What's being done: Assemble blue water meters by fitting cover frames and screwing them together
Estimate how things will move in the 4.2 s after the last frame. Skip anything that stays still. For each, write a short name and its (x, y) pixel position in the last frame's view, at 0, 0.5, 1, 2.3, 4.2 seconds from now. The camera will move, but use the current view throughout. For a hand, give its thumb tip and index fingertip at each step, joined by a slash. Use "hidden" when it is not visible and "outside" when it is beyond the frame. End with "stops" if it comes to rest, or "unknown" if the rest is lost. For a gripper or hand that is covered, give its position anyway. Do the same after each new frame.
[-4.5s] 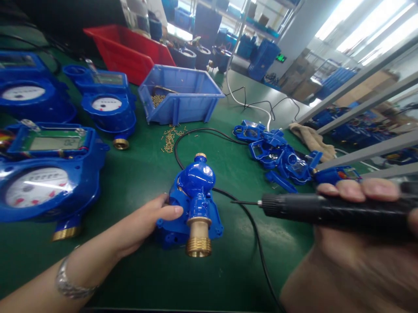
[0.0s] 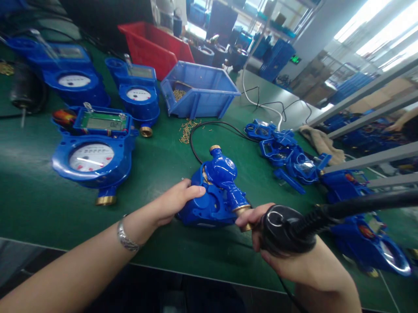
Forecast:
blue water meter: (214, 193) (209, 190) (199, 170) (219, 188) (216, 187)
black corded electric screwdriver: (286, 230) (279, 203) (269, 163) (332, 161) (307, 172)
left hand: (210, 189)/(208, 188) (211, 189)/(207, 186) (210, 191)/(210, 184) (183, 136)/(181, 139) (209, 181)/(207, 175)

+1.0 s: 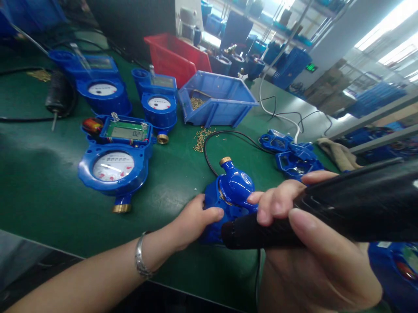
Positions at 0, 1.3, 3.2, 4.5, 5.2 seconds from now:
blue water meter: (229, 198) (254, 224) (250, 221) (230, 211) (258, 233)
black corded electric screwdriver: (327, 210) hidden (365, 218) (307, 163) (382, 191)
left hand: (227, 211)/(224, 199) (197, 146)/(194, 148) (226, 199)/(222, 190) (225, 218)/(214, 194) (229, 225)/(209, 201)
right hand: (298, 205)/(317, 176) (294, 219)/(315, 183) (413, 197)/outside (264, 163)/(287, 154) unknown

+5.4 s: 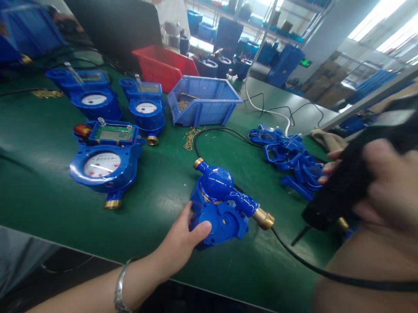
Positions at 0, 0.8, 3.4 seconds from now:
blue water meter: (219, 205) (214, 199) (216, 221)
black corded electric screwdriver: (356, 170) (293, 209) (293, 209)
left hand: (209, 216)/(198, 199) (264, 234)/(254, 209) unknown
right hand: (323, 152)/(328, 155) (267, 256)/(263, 262) (222, 197)/(222, 177)

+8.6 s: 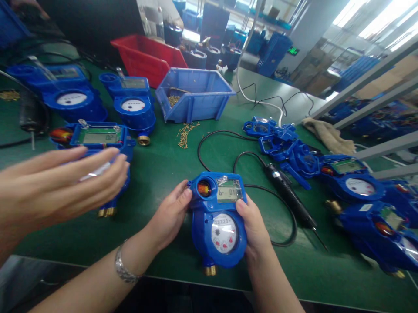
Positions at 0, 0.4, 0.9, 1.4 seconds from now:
blue water meter: (218, 219) (223, 204) (228, 207) (222, 213)
left hand: (193, 186)/(200, 181) (214, 176)/(215, 176) (219, 194)/(212, 177) (222, 194)/(211, 182)
right hand: (235, 201)/(228, 184) (250, 202)/(244, 179) (252, 201)/(238, 187) (248, 198)/(228, 198)

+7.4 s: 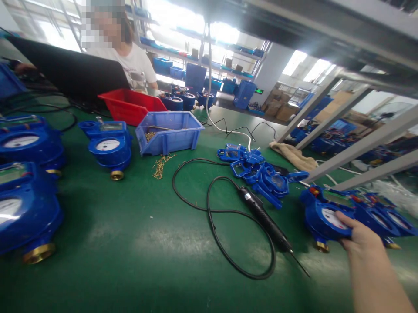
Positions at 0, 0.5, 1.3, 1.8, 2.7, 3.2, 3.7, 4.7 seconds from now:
blue water meter: (329, 216) (232, 253) (189, 254) (189, 254) (188, 253) (190, 258) (182, 296) (182, 296)
blue plastic cover frame: (274, 181) (274, 181) (275, 183) (277, 182) (291, 198) (248, 245) (210, 264) (208, 265)
right hand: (333, 205)/(337, 206) (242, 248)/(244, 231) (269, 189)/(280, 185) (274, 187)/(278, 185) (295, 201)/(298, 201) (270, 287)/(281, 275) outside/(231, 304) (231, 312)/(245, 274)

